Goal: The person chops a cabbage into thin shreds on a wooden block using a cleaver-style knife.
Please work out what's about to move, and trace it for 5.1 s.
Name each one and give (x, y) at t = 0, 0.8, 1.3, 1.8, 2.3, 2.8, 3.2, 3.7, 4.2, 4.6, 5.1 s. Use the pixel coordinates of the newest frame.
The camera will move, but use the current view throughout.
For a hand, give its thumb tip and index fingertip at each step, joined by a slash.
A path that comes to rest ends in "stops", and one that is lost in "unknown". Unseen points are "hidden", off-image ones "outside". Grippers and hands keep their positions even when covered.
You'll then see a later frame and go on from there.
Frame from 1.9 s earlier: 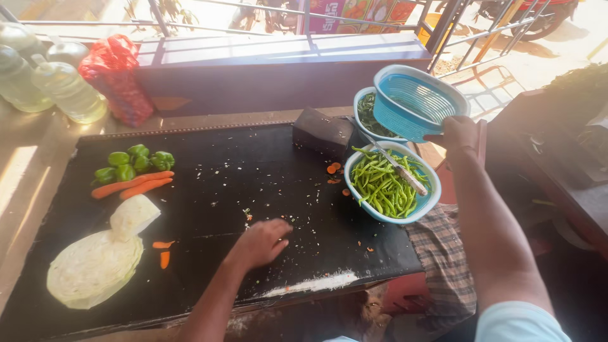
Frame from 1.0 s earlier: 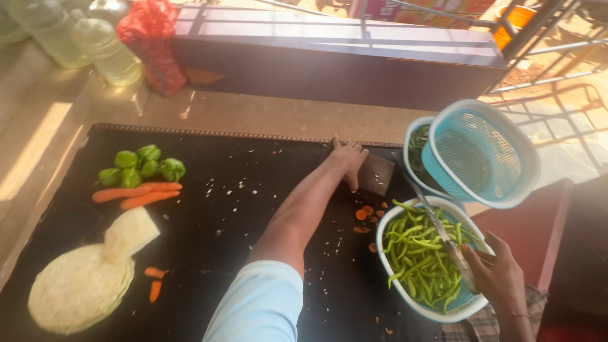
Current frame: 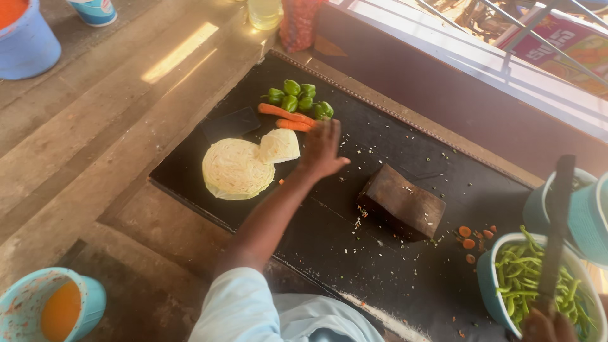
long knife: (555, 242) (487, 196) (435, 219) (431, 223) (428, 206) (429, 202) (418, 198) (410, 191) (402, 190) (398, 184) (409, 189)
cabbage wedge: (279, 145) (392, 159) (452, 201) (438, 196) (435, 192) (433, 184) (434, 183) (429, 178) (428, 174) (432, 178) (443, 189)
left hand: (349, 163)/(337, 121) (365, 178)/(366, 145) (407, 221)/(426, 189) (403, 199)/(423, 180) (398, 197)/(425, 183) (397, 197)/(422, 176) (400, 197)/(411, 173) (392, 192)/(402, 170) (390, 189)/(399, 174) (386, 191)/(396, 175) (379, 187)/(404, 186)
right hand: (516, 308)/(508, 308) (441, 238)/(453, 247) (420, 261)/(426, 260) (423, 250)/(422, 263) (422, 245)/(427, 257) (423, 243)/(429, 254) (415, 242)/(421, 253) (403, 235)/(410, 246) (395, 233)/(402, 240) (398, 212)/(400, 223) (408, 224)/(409, 236)

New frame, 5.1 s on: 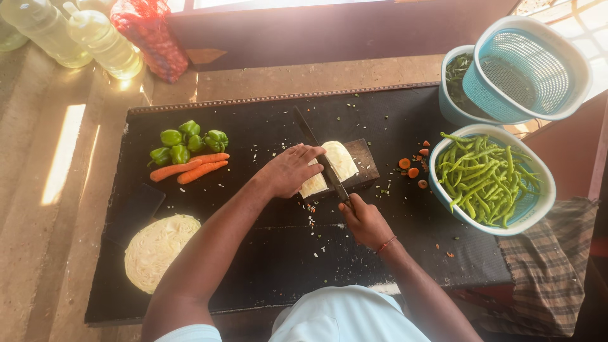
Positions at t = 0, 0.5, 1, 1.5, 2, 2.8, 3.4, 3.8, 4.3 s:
long knife: (327, 166) (394, 140) (399, 168) (373, 179) (361, 174) (353, 170) (349, 170) (348, 162) (346, 172)
cabbage wedge: (339, 161) (339, 161) (339, 161) (346, 175) (341, 174) stops
small cabbage chunk: (312, 181) (316, 187) (259, 229) (269, 238) stops
left hand: (300, 180)/(321, 166) (300, 191)/(316, 175) (254, 239)/(254, 213) (332, 182)/(349, 157) (326, 167)/(339, 163) (331, 166)/(338, 161) (331, 163)/(337, 158) (333, 162)/(336, 157) (326, 167)/(334, 159)
right hand: (340, 204)/(348, 213) (382, 186)/(372, 187) (389, 209)/(381, 210) (374, 223)/(376, 234) (366, 219)/(376, 225) (359, 216)/(369, 221) (357, 211)/(366, 214) (352, 201)/(360, 206) (357, 209)/(365, 213)

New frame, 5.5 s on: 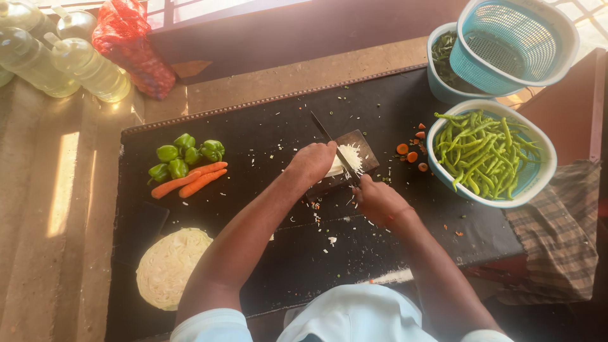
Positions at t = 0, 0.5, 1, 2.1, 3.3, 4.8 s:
long knife: (340, 156) (346, 154) (333, 156) (331, 159) (326, 153) (327, 159)
left hand: (326, 158)/(327, 153) (319, 171)/(325, 158) (323, 169)/(326, 157) (323, 172)/(326, 162) (322, 165)/(325, 155) (315, 168)/(318, 161)
right hand: (354, 190)/(365, 196) (353, 193)/(365, 195) (352, 202)/(364, 207) (351, 200)/(361, 204) (339, 196)/(350, 201) (346, 196)/(357, 200)

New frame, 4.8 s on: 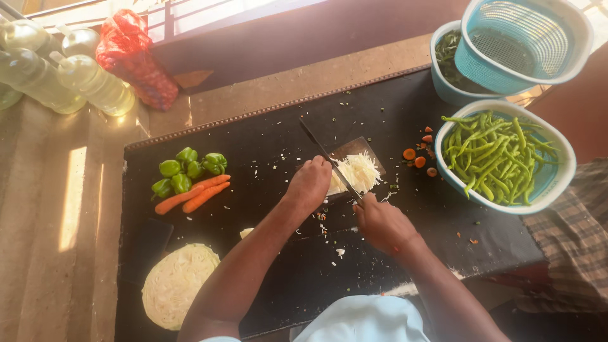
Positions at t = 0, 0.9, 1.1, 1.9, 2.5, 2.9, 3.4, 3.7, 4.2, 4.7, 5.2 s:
long knife: (335, 166) (335, 163) (328, 152) (329, 161) (326, 166) (326, 175) (324, 173) (319, 171) (318, 175) (320, 172) (313, 161)
cabbage wedge: (333, 181) (333, 171) (331, 169) (330, 172) (327, 179) (324, 183) (322, 182) stops
left hand: (323, 176)/(326, 168) (325, 167)/(324, 160) (326, 165)/(325, 161) (324, 164)/(323, 164) (322, 172)/(321, 171) (316, 176)/(320, 177) (316, 177)/(318, 177) stops
right hand: (358, 205)/(369, 208) (357, 201)/(367, 205) (344, 186)/(355, 190) (353, 205)/(365, 207) (348, 209)/(359, 212) (352, 215)/(364, 218) (349, 215)/(361, 218) (341, 204)/(352, 208) (345, 208)/(356, 211) (342, 211)/(353, 214) (332, 199)/(343, 202)

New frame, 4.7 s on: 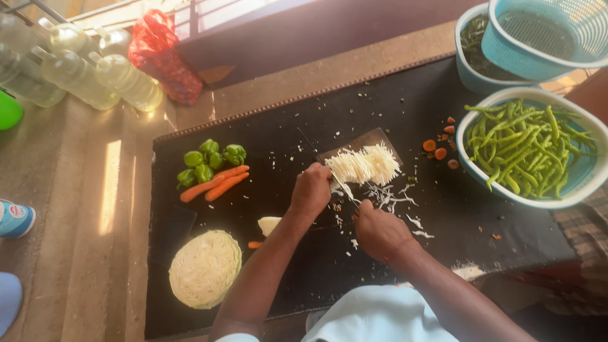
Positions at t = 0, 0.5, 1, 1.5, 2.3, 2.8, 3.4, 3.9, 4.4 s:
long knife: (334, 176) (327, 165) (332, 180) (323, 164) (403, 177) (363, 192) (384, 191) (375, 188) (369, 181)
small cabbage chunk: (269, 225) (269, 225) (269, 225) (269, 225) (269, 225) (268, 224) (311, 194) (349, 194) (345, 192)
pile of shredded cabbage: (365, 165) (365, 165) (365, 165) (365, 165) (402, 200) (399, 209) stops
left hand: (328, 178)/(330, 179) (327, 181)/(328, 180) (326, 183)/(328, 183) (328, 182)/(328, 180) (400, 223)/(400, 193) (295, 229)/(281, 205) (346, 180)/(335, 168) (338, 187)/(345, 169) (348, 173)/(352, 169)
right hand: (356, 215)/(368, 218) (346, 203)/(357, 206) (353, 212)/(365, 216) (345, 206)/(354, 209) (409, 219)/(407, 233) (378, 232)/(375, 243) (392, 234)/(388, 245) (385, 232)/(392, 244) (383, 229)/(396, 232)

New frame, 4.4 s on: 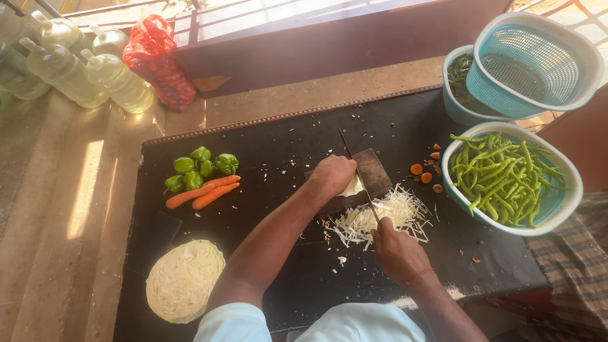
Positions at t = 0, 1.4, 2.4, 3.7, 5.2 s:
long knife: (362, 184) (364, 180) (356, 172) (358, 181) (348, 173)
left hand: (342, 176)/(345, 172) (336, 177)/(342, 171) (334, 178)/(340, 173) (333, 180)/(338, 177) (330, 182)/(334, 178)
right hand: (373, 231)/(385, 235) (376, 221)/(387, 224) (370, 209)/(380, 216) (371, 220)/(380, 224) (356, 210)/(365, 214)

